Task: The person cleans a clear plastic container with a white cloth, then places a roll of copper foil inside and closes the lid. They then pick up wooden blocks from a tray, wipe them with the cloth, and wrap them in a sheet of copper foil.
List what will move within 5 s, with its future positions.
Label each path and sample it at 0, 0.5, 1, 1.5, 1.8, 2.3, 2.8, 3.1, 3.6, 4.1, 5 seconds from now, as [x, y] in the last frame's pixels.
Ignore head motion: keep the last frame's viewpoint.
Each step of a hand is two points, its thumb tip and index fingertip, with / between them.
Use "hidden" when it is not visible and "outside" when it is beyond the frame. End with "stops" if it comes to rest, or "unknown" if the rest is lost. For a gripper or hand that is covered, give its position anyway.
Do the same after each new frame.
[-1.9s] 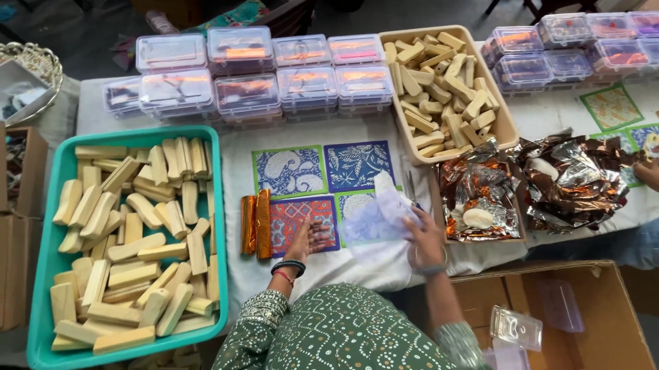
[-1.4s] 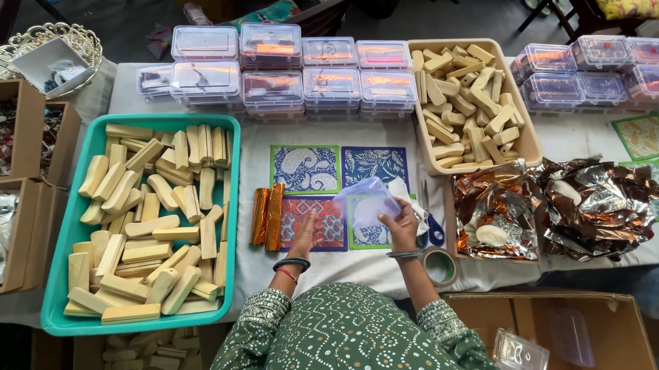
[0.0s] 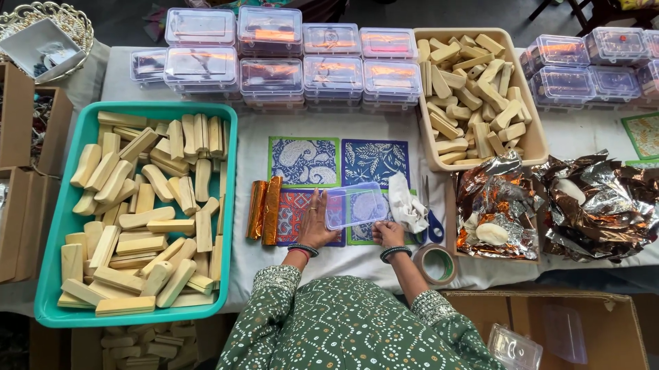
clear plastic container with hinged lid: [356, 206] [356, 206] [358, 203] [354, 202] [355, 200] [355, 199] [350, 200] [340, 208] [323, 201] [329, 200] [331, 193]
white cloth: [407, 203] [407, 203] [407, 203] [407, 203] [407, 203] [407, 203] [407, 203] [407, 203] [401, 201] [370, 173] [354, 176]
left hand: [340, 233]/[323, 189] [340, 229]/[331, 190] [336, 227]/[323, 186] [337, 222]/[321, 183] [335, 218]/[319, 182] [339, 219]/[320, 183] [342, 220]/[321, 184] [341, 204]/[327, 175] [296, 179]/[307, 179] [308, 180]/[325, 180] [310, 185]/[323, 174]
right hand: [376, 221]/[375, 224] [350, 237]/[347, 217] [345, 228]/[339, 210] [339, 222]/[335, 205] [340, 220]/[335, 202] [341, 216]/[335, 203] [341, 195]/[343, 190] [339, 195]/[341, 190] [403, 216]/[397, 185] [370, 178]/[374, 165] [353, 185]/[350, 173]

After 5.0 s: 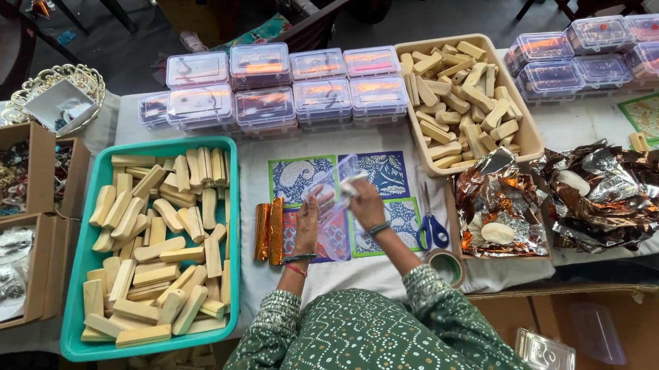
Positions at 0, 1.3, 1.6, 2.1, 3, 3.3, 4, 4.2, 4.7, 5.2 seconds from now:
clear plastic container with hinged lid: [332, 203] [333, 194] [328, 189] [330, 200] [332, 195] [332, 213] [327, 201] [308, 187] [322, 184] [319, 183]
white cloth: [351, 185] [350, 212] [336, 213] [346, 208] [319, 195] [341, 169] [323, 216] [348, 210] [328, 221] [344, 203]
left hand: [310, 197]/[323, 186] [308, 198]/[326, 188] [299, 196]/[318, 186] [313, 192]/[326, 193] [301, 195]/[318, 192] [316, 202]/[328, 187] [289, 196]/[302, 181] [278, 187]/[284, 172] [293, 184]/[306, 172] [291, 189]/[301, 174]
right hand: [354, 195]/[350, 184] [340, 218]/[347, 213] [335, 218]/[328, 207] [341, 221]/[343, 213] [325, 219]/[322, 198] [341, 184]/[342, 172] [326, 241]/[325, 227] [358, 212]/[354, 200] [331, 240]/[319, 228] [330, 228]/[325, 218]

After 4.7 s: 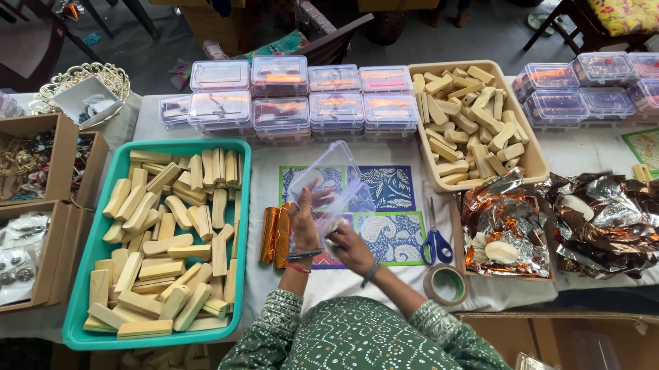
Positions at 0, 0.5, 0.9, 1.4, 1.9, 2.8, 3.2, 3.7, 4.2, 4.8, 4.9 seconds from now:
clear plastic container with hinged lid: [332, 192] [329, 190] [313, 194] [333, 190] [320, 190] [334, 181] [341, 199] [347, 190] [339, 181] stops
white cloth: [335, 229] [351, 212] [390, 214] [372, 205] [383, 213] [353, 240] [389, 239] [429, 237] stops
left hand: [304, 189]/[317, 179] [302, 194]/[312, 181] [265, 201]/[278, 190] [334, 208]/[322, 188] [301, 200]/[307, 193] [314, 193]/[315, 188] [322, 201]/[326, 198] [323, 214]/[309, 198] [333, 241]/[327, 216] [330, 242]/[328, 228] [329, 243]/[325, 227]
right hand: [336, 248]/[326, 236] [336, 236]/[332, 226] [410, 210]/[404, 201] [375, 205]/[383, 190] [395, 211]/[395, 201] [367, 217]/[350, 223] [394, 217]/[405, 206] [373, 205]/[374, 209] [364, 204]/[373, 197] [298, 221]/[294, 214] [300, 217]/[297, 211]

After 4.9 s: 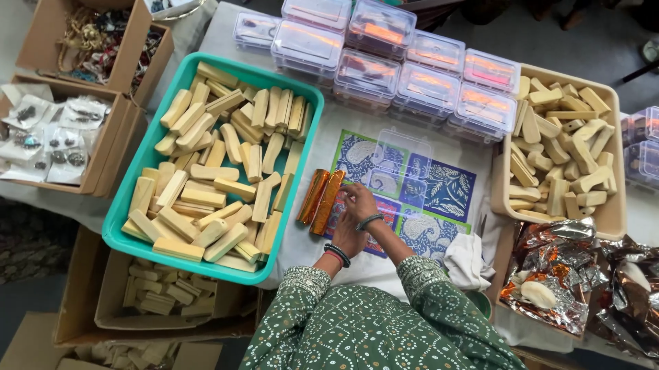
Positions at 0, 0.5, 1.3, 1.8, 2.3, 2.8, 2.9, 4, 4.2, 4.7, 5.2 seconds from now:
longer copper foil roll: [327, 202] [327, 200] [328, 199] [370, 189] [403, 188] [420, 188] [418, 190] [398, 193] [399, 194] [399, 193] [407, 189]
left hand: [365, 233]/[367, 216] [367, 224]/[375, 203] [369, 228]/[375, 204] [365, 233]/[372, 208] [374, 213]/[376, 204] [400, 206]/[403, 188] [399, 203]/[400, 192] [381, 181]/[382, 171] [386, 195]/[389, 181] [386, 205]/[388, 183] [386, 203]/[385, 183]
right hand: [344, 195]/[342, 188] [329, 193]/[341, 200] [329, 194]/[340, 199] [379, 189]/[378, 193] [406, 190]/[405, 199] [408, 195]/[405, 195] [409, 196]/[407, 195] [405, 201]/[407, 195] [404, 202]/[406, 195] [403, 198]/[405, 190] [425, 205]/[429, 192]

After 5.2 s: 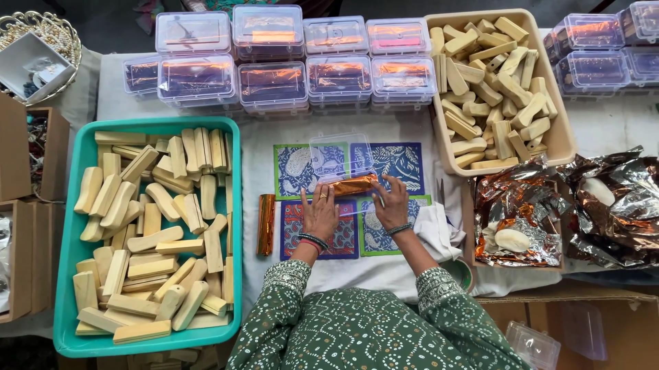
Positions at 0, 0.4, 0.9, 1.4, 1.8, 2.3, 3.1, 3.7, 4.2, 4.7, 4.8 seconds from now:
left hand: [337, 205]/[330, 185] [337, 200]/[332, 181] [326, 198]/[334, 186] [325, 206]/[329, 181] [328, 208]/[326, 185] [339, 210]/[323, 194] [336, 220]/[326, 204] [269, 230]/[253, 218] [275, 233]/[260, 227] [268, 232]/[259, 226] [274, 232]/[258, 225]
right hand: [375, 194]/[374, 180] [369, 191]/[372, 178] [361, 196]/[360, 179] [362, 196]/[368, 180] [368, 201]/[368, 178] [372, 190]/[370, 180] [374, 196]/[371, 185] [360, 211]/[361, 202] stops

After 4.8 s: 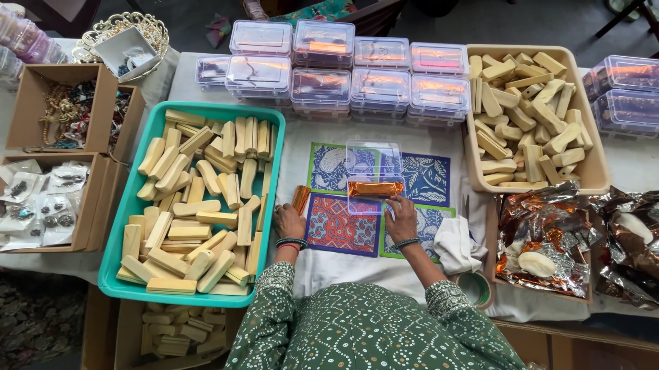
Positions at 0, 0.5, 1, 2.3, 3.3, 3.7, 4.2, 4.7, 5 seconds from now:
shorter copper foil roll: [299, 202] [303, 203] [342, 204] [370, 203] [367, 216] stops
left hand: [300, 216]/[287, 208] [302, 214]/[292, 207] [347, 209]/[340, 201] [331, 198]/[345, 216] [355, 207]/[348, 196] [358, 208]/[350, 198] [362, 216]/[348, 191] [357, 215]/[347, 200] [358, 211]/[354, 208]
right hand: [385, 210]/[387, 200] [385, 209]/[387, 198] [359, 198]/[358, 194] [383, 199]/[383, 192] [399, 243]/[382, 211] [374, 228]/[376, 211] [377, 220]/[377, 211] [370, 233]/[371, 218] [373, 233]/[372, 218]

